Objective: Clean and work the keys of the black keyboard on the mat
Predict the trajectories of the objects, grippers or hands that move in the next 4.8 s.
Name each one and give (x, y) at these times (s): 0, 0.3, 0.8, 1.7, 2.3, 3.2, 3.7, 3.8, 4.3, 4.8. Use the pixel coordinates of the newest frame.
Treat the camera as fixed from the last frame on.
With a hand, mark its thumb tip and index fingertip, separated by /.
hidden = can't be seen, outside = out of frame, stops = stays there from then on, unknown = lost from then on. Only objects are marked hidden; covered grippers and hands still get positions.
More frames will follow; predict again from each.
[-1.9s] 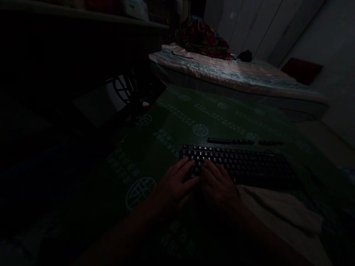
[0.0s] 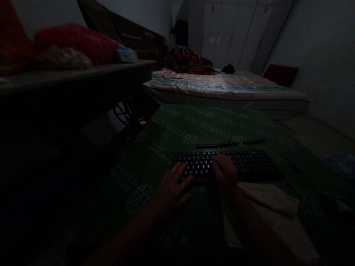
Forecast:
left hand: (186, 193)/(192, 178) (187, 191)/(191, 178) (187, 191)/(192, 178) (186, 189)/(191, 176) (188, 186)/(191, 174) (189, 186)/(191, 172) stops
right hand: (215, 161)/(211, 162) (219, 158)/(216, 160) (226, 155)/(223, 155) (226, 154)/(223, 154) (225, 153)/(220, 154) (223, 153)/(219, 155) (219, 155)/(218, 160) (218, 155)/(218, 161) (217, 155)/(217, 161) (217, 156)/(218, 163)

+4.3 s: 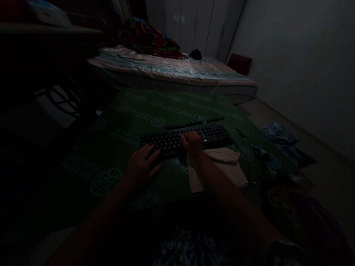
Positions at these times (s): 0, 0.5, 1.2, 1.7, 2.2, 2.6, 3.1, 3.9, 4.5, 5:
long black spacebar keycap: (175, 126) (175, 126) (175, 126) (175, 126) (175, 126) (171, 128) (171, 130) (167, 160) (171, 159) (174, 153)
left hand: (159, 164)/(159, 152) (159, 164)/(160, 152) (155, 169)/(158, 156) (154, 169)/(158, 156) (154, 169)/(158, 156) (153, 168)/(157, 156) (152, 169)/(157, 156) (157, 167)/(161, 161) (163, 164)/(166, 164) (166, 153)/(168, 154)
right hand: (181, 135)/(182, 140) (181, 135)/(183, 142) (186, 134)/(186, 142) (185, 135)/(185, 143) (179, 132)/(178, 135) (177, 128)/(176, 130) (173, 131)/(175, 129) (181, 161)/(176, 163) (181, 161)/(177, 164) (182, 149)/(183, 153)

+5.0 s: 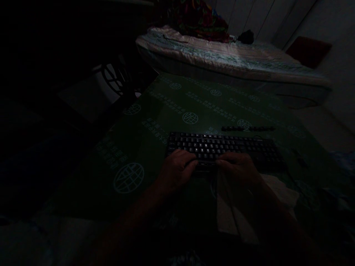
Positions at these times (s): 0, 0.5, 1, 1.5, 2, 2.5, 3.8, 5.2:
left hand: (196, 162)/(198, 163) (197, 160)/(198, 162) (198, 161)/(197, 165) (198, 161)/(196, 169) (197, 157)/(197, 155) (195, 159)/(197, 159) (196, 177)/(196, 175) unknown
right hand: (217, 162)/(217, 166) (218, 161)/(218, 163) (218, 160)/(218, 164) (219, 160)/(219, 163) (222, 162)/(222, 162) (220, 162)/(218, 163) (221, 163)/(222, 165) (223, 165)/(226, 168)

